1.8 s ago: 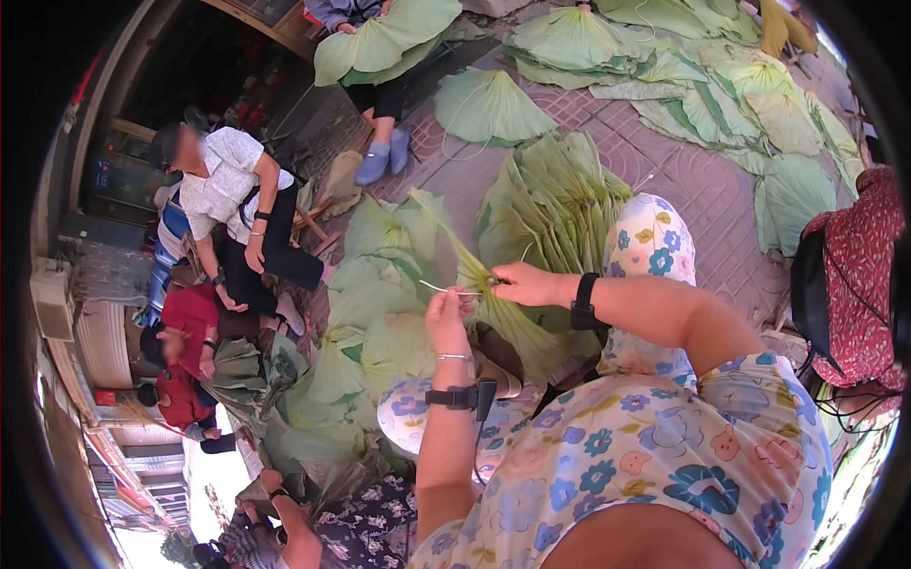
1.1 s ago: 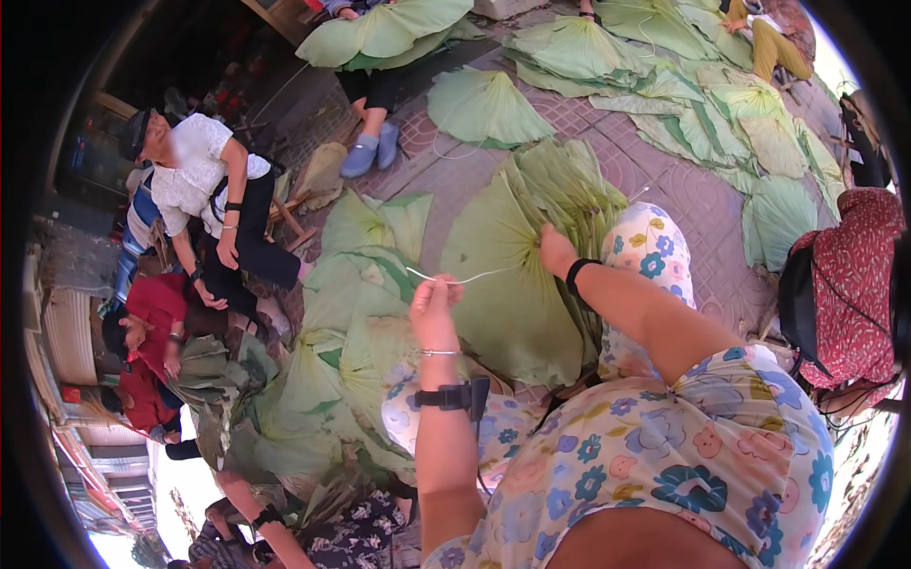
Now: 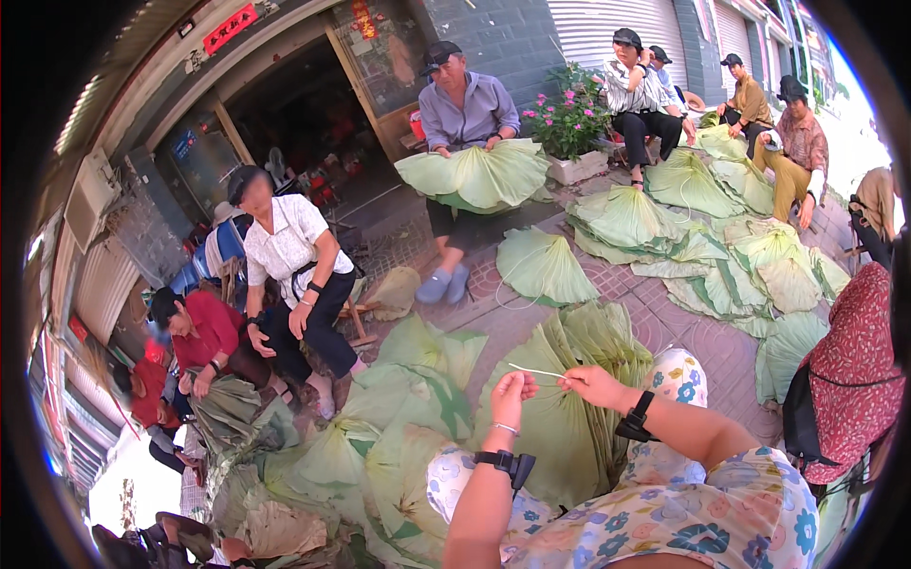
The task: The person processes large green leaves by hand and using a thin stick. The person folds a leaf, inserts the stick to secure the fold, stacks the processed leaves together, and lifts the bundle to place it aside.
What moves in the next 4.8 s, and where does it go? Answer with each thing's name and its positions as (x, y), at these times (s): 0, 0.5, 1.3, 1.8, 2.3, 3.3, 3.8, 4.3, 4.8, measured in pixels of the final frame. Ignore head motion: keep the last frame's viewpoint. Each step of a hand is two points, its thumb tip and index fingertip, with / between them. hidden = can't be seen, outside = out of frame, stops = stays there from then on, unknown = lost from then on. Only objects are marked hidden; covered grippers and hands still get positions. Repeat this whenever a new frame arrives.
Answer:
thin white threading stick: (538, 371) (596, 369) (628, 313) (643, 318) (631, 326) (569, 351) (546, 351) (541, 366) (540, 376)
brown-patched lotus leaf: (406, 477) (406, 477) (406, 477) (452, 486) (445, 478) (413, 383) (535, 348) (559, 369) (539, 361)
left hand: (519, 374)/(527, 374) (457, 404)/(460, 398) (470, 498)/(469, 500) (450, 529)/(444, 535) (446, 512)/(441, 518) (413, 396)/(408, 390) (497, 347)/(492, 328) (536, 379)/(530, 357) (564, 389)/(550, 362)
right hand: (568, 383)/(561, 384) (614, 333)/(608, 337) (629, 329)/(622, 332) (644, 326)/(640, 328) (631, 331)/(628, 334) (584, 364)/(579, 364) (566, 363)/(560, 361) (561, 370)/(557, 368) (557, 369)/(548, 373)

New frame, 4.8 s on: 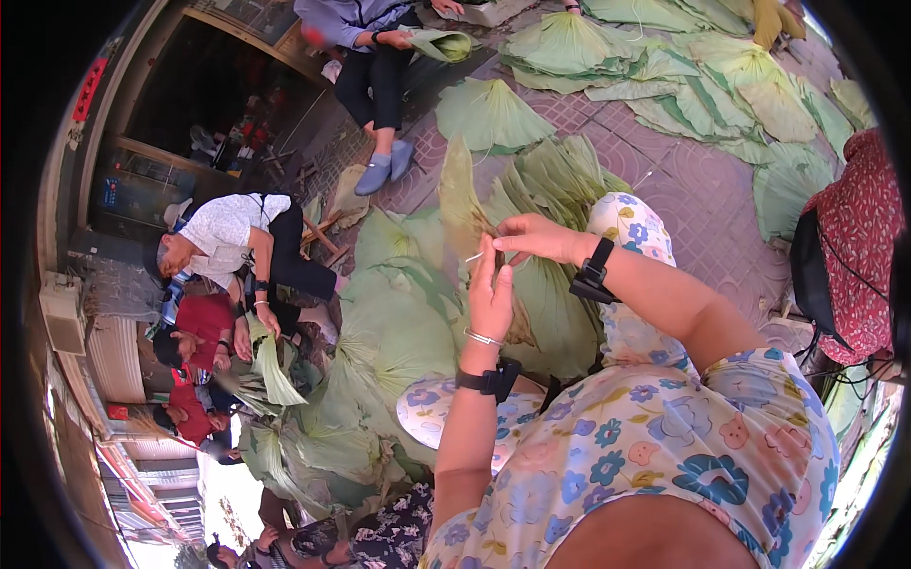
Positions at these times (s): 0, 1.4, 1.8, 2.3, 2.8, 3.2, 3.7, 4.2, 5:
thin white threading stick: (481, 253) (493, 236) (493, 191) (499, 195) (478, 245) (478, 237) (499, 227) (511, 226) (499, 240)
brown-patched lotus leaf: (477, 235) (516, 293) stops
pale green lotus leaf: hidden hidden hidden hidden hidden hidden (463, 428) (470, 410) (447, 370)
left hand: (505, 266)/(484, 237) (486, 273)/(479, 246) (452, 312)/(441, 294) (425, 362)/(402, 350) (432, 361)/(409, 350) (436, 358)/(411, 344) (483, 402)/(484, 403) (484, 373)/(472, 370) (482, 393)/(481, 394)
right hand: (495, 242)/(492, 245) (496, 247)/(491, 245) (506, 216)/(504, 223) (514, 219)/(514, 228) (504, 257)/(507, 262) (508, 250)/(510, 254) (525, 240)/(526, 247) (536, 237)/(539, 243) (524, 249)/(527, 255)

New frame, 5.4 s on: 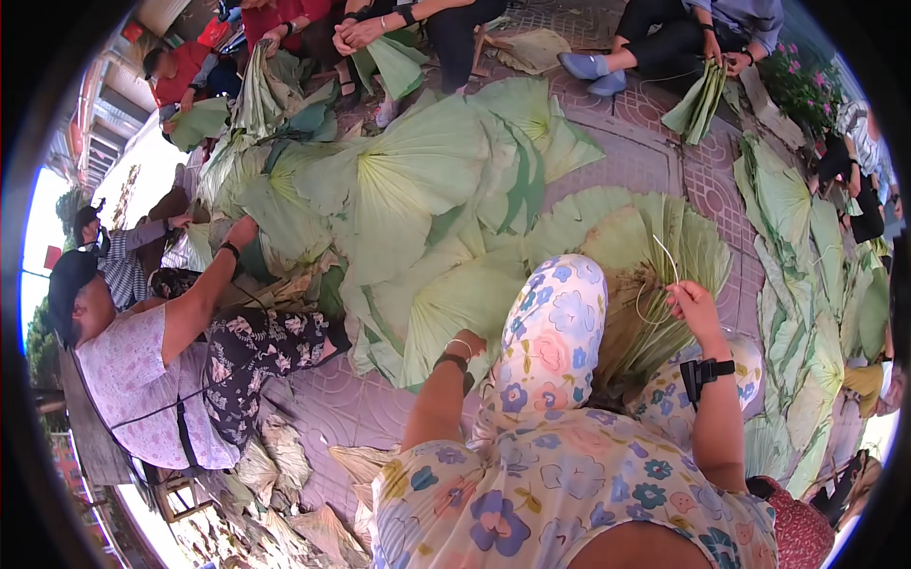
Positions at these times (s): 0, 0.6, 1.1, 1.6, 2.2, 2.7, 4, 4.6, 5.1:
thin white threading stick: (669, 257) (673, 269) (650, 245) (678, 253) (669, 238) (664, 226) (635, 223) (643, 229) hidden
pale green lotus leaf: (458, 310) (481, 312) (483, 248) (627, 115) (652, 226) (685, 226) (629, 271) (611, 286) (604, 268)
left hand: (483, 349)/(477, 351) (447, 302)/(428, 299) (445, 238)/(440, 230) (568, 86)/(567, 82) (629, 180)/(632, 180) (656, 199)/(651, 194) (669, 231)/(653, 205) (682, 246)/(664, 222) unknown
right hand: (677, 288)/(670, 291) (681, 299)/(677, 303) (660, 276)/(654, 278) (688, 286)/(682, 277) (679, 279)/(670, 269) (673, 262)/(668, 253) (658, 261)/(657, 263) (643, 280)/(656, 271) (639, 287)/(642, 279)

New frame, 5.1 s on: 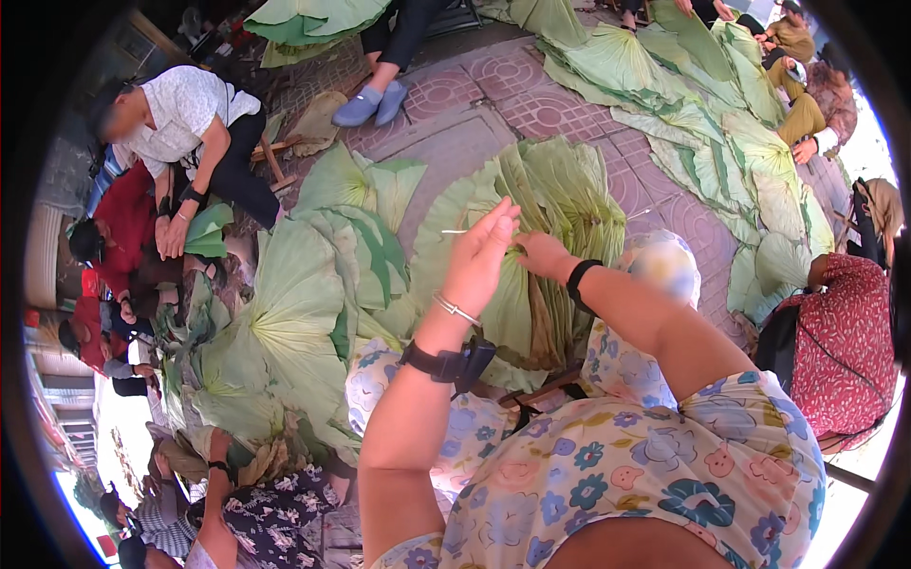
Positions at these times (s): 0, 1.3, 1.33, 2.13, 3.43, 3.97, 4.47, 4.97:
thin white threading stick: hidden (463, 214) (462, 212) (476, 201) (477, 224) stops
pale green lotus leaf: (477, 270) (539, 220) stops
right hand: (522, 258)/(519, 248) (491, 246)/(489, 238) (493, 245)/(489, 237) (506, 253)/(507, 252) (496, 275)/(505, 274) stops

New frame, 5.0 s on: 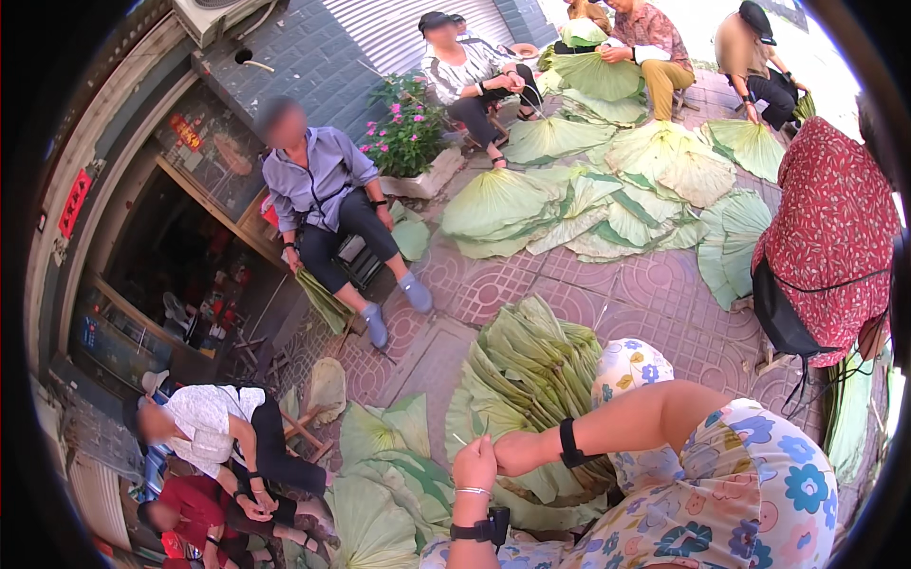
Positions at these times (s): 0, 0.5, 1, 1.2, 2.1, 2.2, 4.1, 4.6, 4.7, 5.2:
thin white threading stick: (463, 441) (464, 441) (464, 439) (443, 444) (491, 431) (492, 431) (500, 436) stops
left hand: (486, 437)/(490, 447) (487, 436)/(491, 448) (488, 436)/(492, 447) (476, 437)/(470, 432) (527, 438)/(511, 424) (528, 439)/(513, 424) (532, 448)/(519, 432) stops
right hand: (494, 471)/(503, 464) (496, 472)/(500, 464) (494, 471)/(501, 463) (486, 455)/(491, 447) (492, 315)/(500, 330) (495, 311)/(505, 327) (522, 280)/(530, 320) (540, 267)/(537, 311) stops

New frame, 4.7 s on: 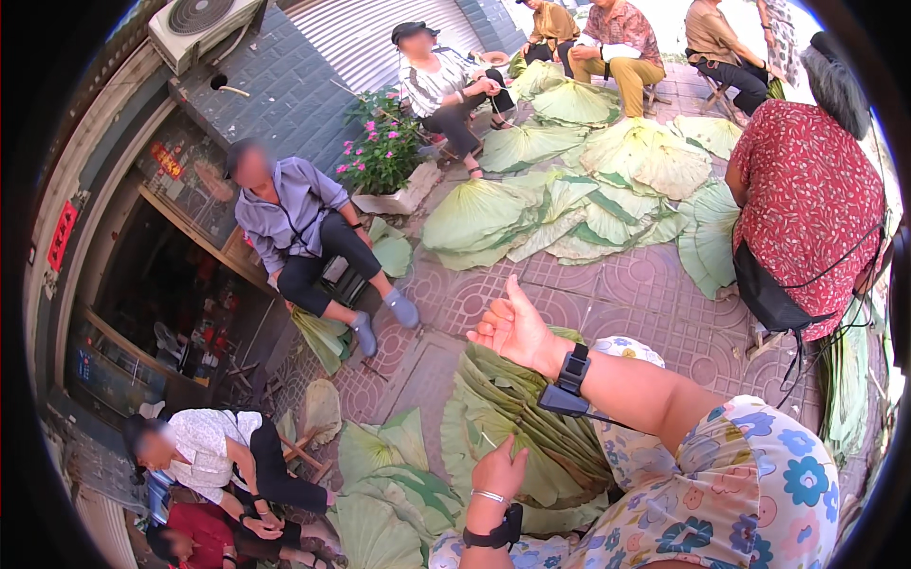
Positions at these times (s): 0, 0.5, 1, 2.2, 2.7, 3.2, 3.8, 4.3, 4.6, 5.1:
thin white threading stick: (491, 442) (491, 441) (492, 439) (453, 447) (457, 443) (437, 447) hidden hidden hidden hidden
left hand: (526, 452)/(511, 437) (526, 450)/(511, 436) (525, 450)/(511, 435) (488, 444)/(467, 423) (492, 442)/(469, 420) (470, 435)/(446, 415) (471, 440)/(452, 417) (481, 438)/(473, 423) (459, 439)/(437, 432) (470, 447)/(458, 430)
right hand: (515, 273)/(516, 317) (513, 278)/(515, 321) (498, 291)/(507, 331) (477, 399)/(459, 370) (486, 355)/(475, 313) (486, 452)/(489, 456) (482, 437)/(482, 437) (495, 467)/(491, 466) (488, 454)/(480, 455) (476, 441)/(475, 448)

